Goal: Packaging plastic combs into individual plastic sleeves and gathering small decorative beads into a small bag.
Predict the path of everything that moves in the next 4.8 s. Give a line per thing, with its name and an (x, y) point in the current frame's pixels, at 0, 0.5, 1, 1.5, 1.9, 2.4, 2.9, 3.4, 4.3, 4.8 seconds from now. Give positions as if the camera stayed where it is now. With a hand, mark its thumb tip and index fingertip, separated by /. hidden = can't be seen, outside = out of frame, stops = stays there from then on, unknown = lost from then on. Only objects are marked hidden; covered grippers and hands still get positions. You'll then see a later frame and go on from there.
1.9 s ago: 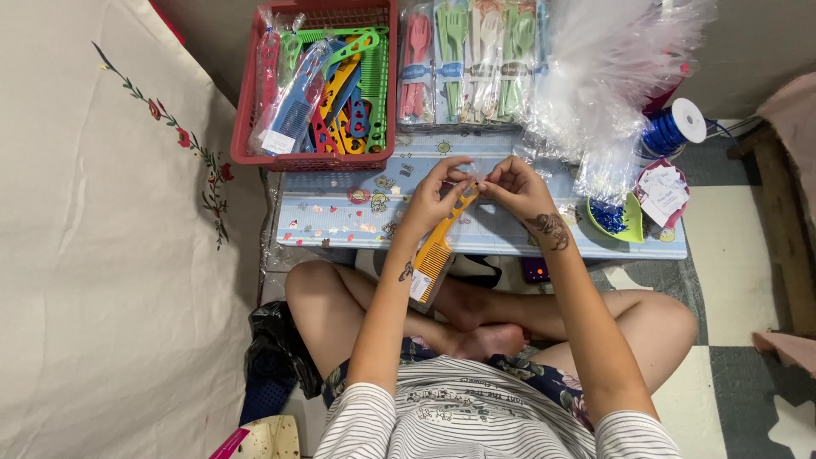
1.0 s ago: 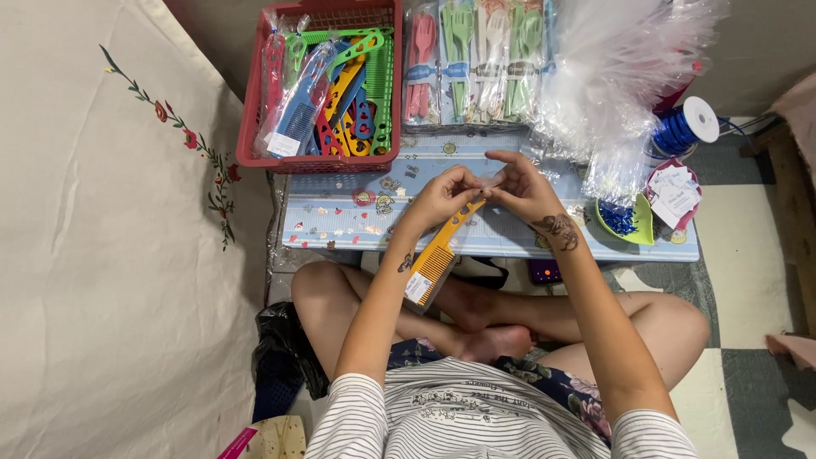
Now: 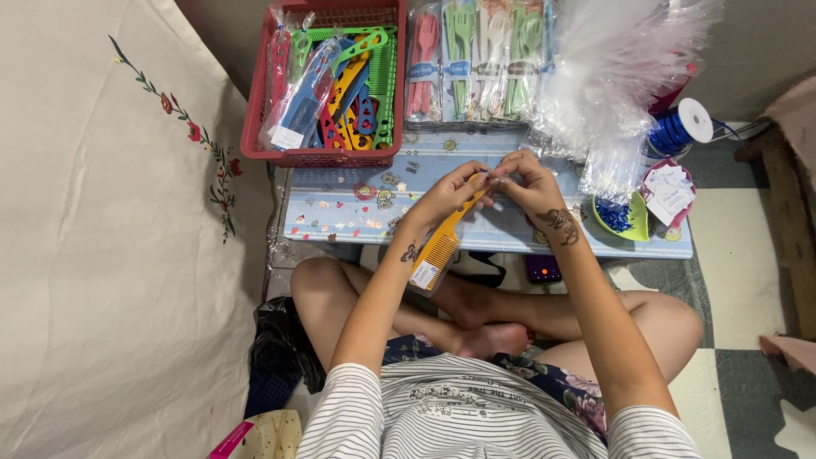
yellow comb in clear sleeve: (446, 233) (445, 236) (442, 234) (457, 247) (454, 247) (443, 244) (447, 241) (439, 255) (461, 279) (436, 310)
left hand: (483, 176)/(493, 176) (486, 184)/(490, 183) (480, 179)/(484, 182) (488, 191)/(488, 186) (484, 189)/(487, 187) (483, 180)/(491, 185) (487, 179)/(489, 187) (503, 207)/(501, 212) (505, 221)/(506, 224) (508, 263)/(509, 262)
right hand: (492, 183)/(493, 174) (495, 176)/(494, 173) (489, 187)/(491, 176) (489, 179)/(493, 178) (494, 181)/(495, 180) (502, 187)/(503, 179) (507, 175)/(506, 178) (514, 209)/(524, 211) (515, 228)/(528, 231) (522, 248)/(525, 262)

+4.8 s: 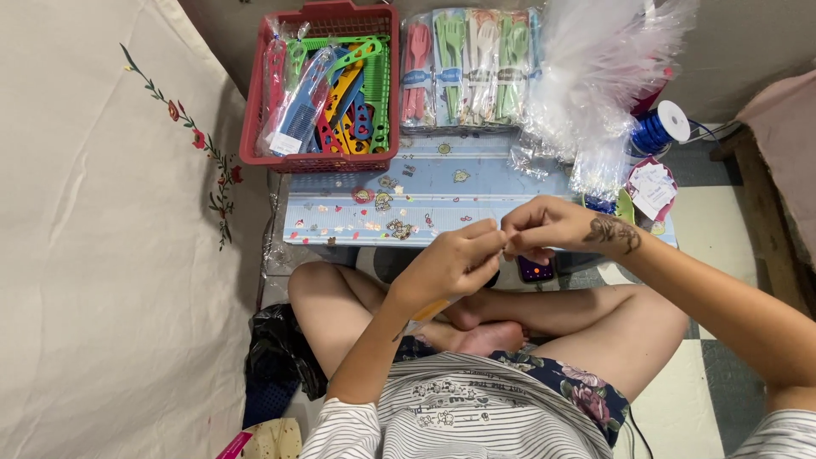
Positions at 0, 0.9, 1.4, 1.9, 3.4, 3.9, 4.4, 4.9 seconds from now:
yellow comb in clear sleeve: (431, 307) (397, 303) (484, 259) (458, 222) (495, 224) (501, 216) stops
left hand: (499, 259)/(500, 259) (491, 306)/(513, 297) (476, 201)/(492, 196) (471, 153)/(474, 153) (479, 156)/(483, 152) (475, 152)/(474, 147) (477, 155)/(473, 151) (477, 154)/(469, 155)
right hand: (513, 246)/(516, 259) (518, 292)/(515, 298) (498, 196)/(500, 186) (476, 155)/(484, 150) (482, 160)/(485, 162) (481, 156)/(488, 154) stops

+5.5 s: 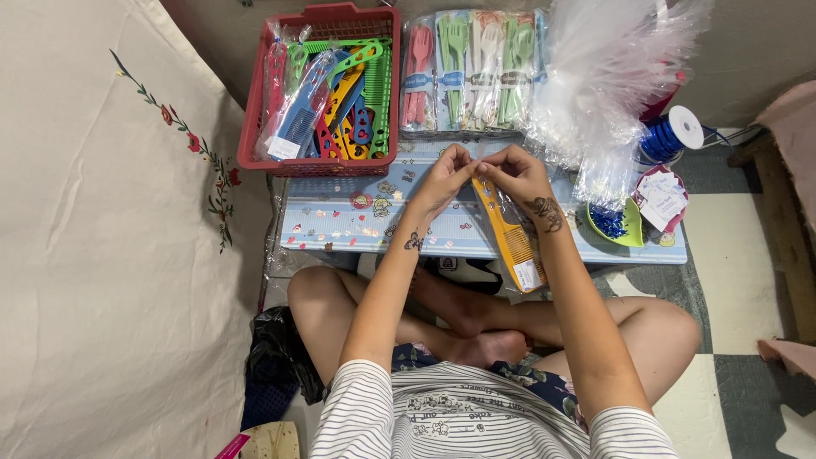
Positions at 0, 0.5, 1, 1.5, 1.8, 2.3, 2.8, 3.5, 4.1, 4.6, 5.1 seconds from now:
yellow comb in clear sleeve: (505, 231) (511, 234) (497, 233) (462, 229) (454, 230) (451, 228) (308, 75) (301, 62) (308, 70) (306, 78) (306, 78)
left hand: (480, 161)/(469, 162) (480, 163)/(470, 161) (495, 174)/(491, 162) (481, 170)/(483, 162) (483, 173)/(484, 165) (478, 165)/(479, 157) outside (353, 103)/(337, 67) (350, 112)/(335, 75) (424, 220)/(431, 199) (410, 202)/(415, 182)
right hand: (477, 169)/(482, 163) (485, 169)/(488, 166) (501, 155)/(503, 162) (499, 155)/(496, 165) (496, 159)/(494, 169) (501, 153)/(493, 142) (505, 158)/(492, 146) (507, 156)/(495, 147) (502, 159)/(492, 150) (490, 185)/(484, 176) (610, 159)/(623, 108)

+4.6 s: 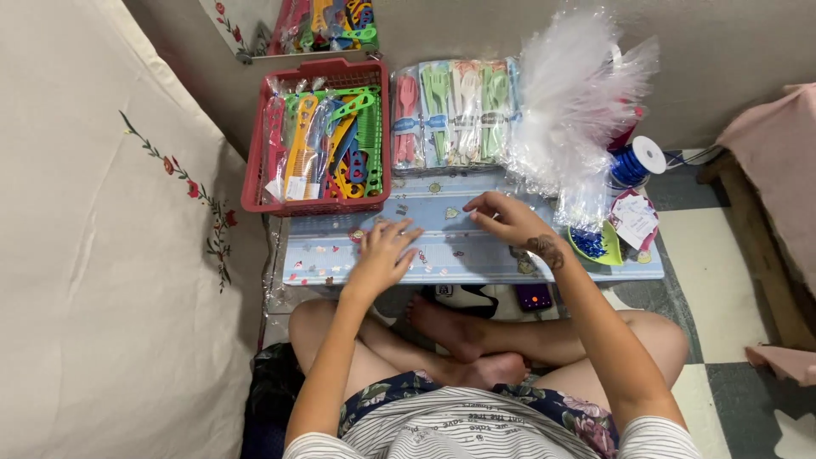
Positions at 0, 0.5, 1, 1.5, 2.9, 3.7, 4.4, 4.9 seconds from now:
clear plastic sleeve: hidden hidden hidden (530, 266) (497, 267) (501, 255) (445, 255) (416, 269)
clear plastic sleeve: hidden hidden hidden hidden (462, 248) (325, 110) (335, 140) (335, 140)
left hand: (416, 252)/(422, 231) (402, 236)/(406, 217) (404, 237)/(404, 215) (503, 297)/(521, 259) (474, 273)/(456, 222) (313, 150)/(318, 131) (432, 248)/(413, 211) (407, 253)/(402, 255)
right hand: (474, 217)/(469, 209) (582, 186)/(586, 143) (619, 117)/(625, 110) (601, 127)/(607, 122) (474, 235)/(469, 214) (488, 207)/(485, 212) (449, 264)/(446, 261) (392, 188)/(395, 184)

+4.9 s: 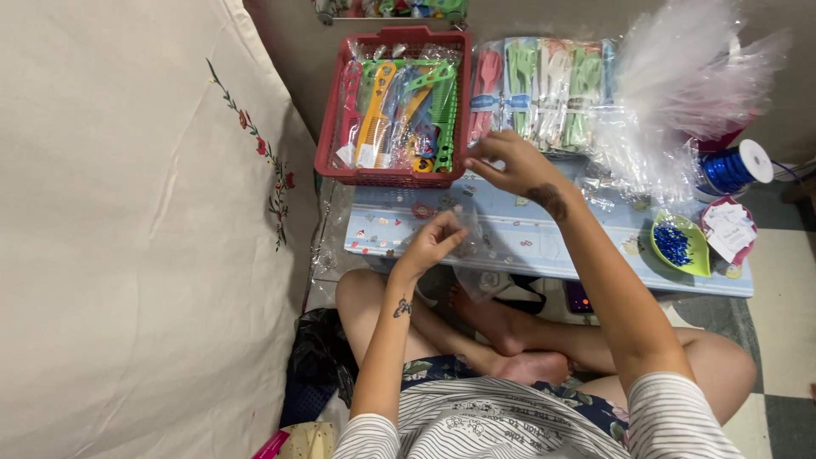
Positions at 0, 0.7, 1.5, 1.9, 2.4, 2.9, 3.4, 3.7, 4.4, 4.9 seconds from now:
black comb: hidden hidden hidden (441, 156) (464, 174) (541, 173) (538, 157) (585, 164) (597, 135) (581, 144)
clear plastic sleeve: (473, 252) (479, 255) (473, 249) (468, 251) (471, 255) (495, 254) (506, 255) (500, 254) stops
left hand: (466, 235)/(460, 236) (476, 238)/(462, 244) (473, 234)/(466, 239) (468, 235)/(462, 239) (470, 236)/(462, 241) (515, 212)/(512, 207) (521, 213)/(516, 209) (521, 215)/(514, 210) (517, 213)/(513, 208) (512, 194)/(525, 201)
right hand: (467, 165)/(469, 162) (422, 157)/(440, 166) (412, 163)/(447, 169) (439, 181)/(448, 164) (493, 202)/(504, 188) (603, 139)/(609, 153) (605, 144)/(589, 141) (611, 144)/(626, 141) (649, 88)/(650, 98) (620, 88)/(616, 98)

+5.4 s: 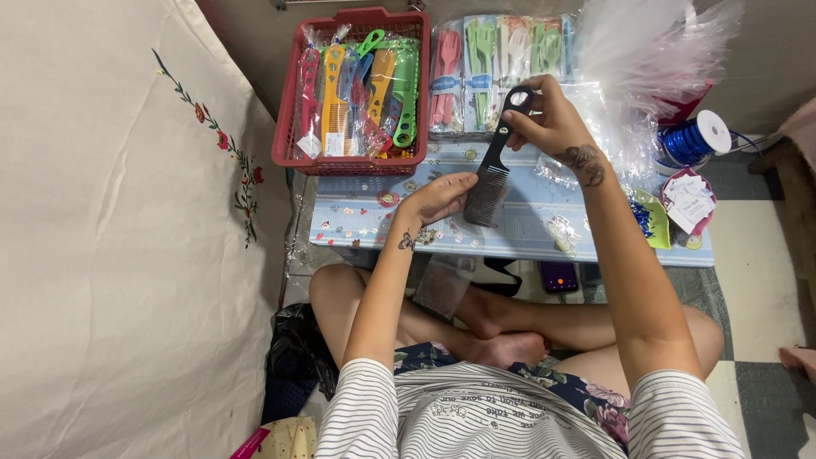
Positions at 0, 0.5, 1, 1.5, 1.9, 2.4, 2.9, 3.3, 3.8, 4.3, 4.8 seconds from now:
black comb: (496, 156) (454, 234) (468, 250) (472, 246) (472, 247) (471, 245) (470, 245) (471, 245) (472, 245) (473, 240) (512, 218)
clear plastic sleeve: (459, 252) (448, 240) (460, 255) (468, 253) (468, 254) (469, 252) (467, 253) (469, 252) (470, 251) (473, 243) (514, 212)
small white paper label: hidden hidden hidden hidden (697, 200) (713, 188) (596, 169) (508, 147) (503, 174) (496, 182) (492, 261)
left hand: (473, 178)/(491, 181) (466, 159)/(482, 160) (504, 208)/(512, 199) (498, 196)/(502, 196) (499, 196)/(503, 196) (499, 196)/(502, 194) (503, 201)/(502, 196) (510, 206)/(505, 200) (508, 206)/(505, 194) (490, 179)/(499, 172) (484, 178)/(493, 173)
right hand: (509, 116)/(522, 91) (486, 184)/(491, 173) (567, 185)/(566, 178) (703, 216)/(711, 189) (692, 211)/(714, 200) (712, 199)/(716, 177) (603, 178)/(604, 166) (518, 153)/(518, 134) (511, 172)/(506, 157) (506, 165)/(505, 165) (526, 143)/(531, 141)

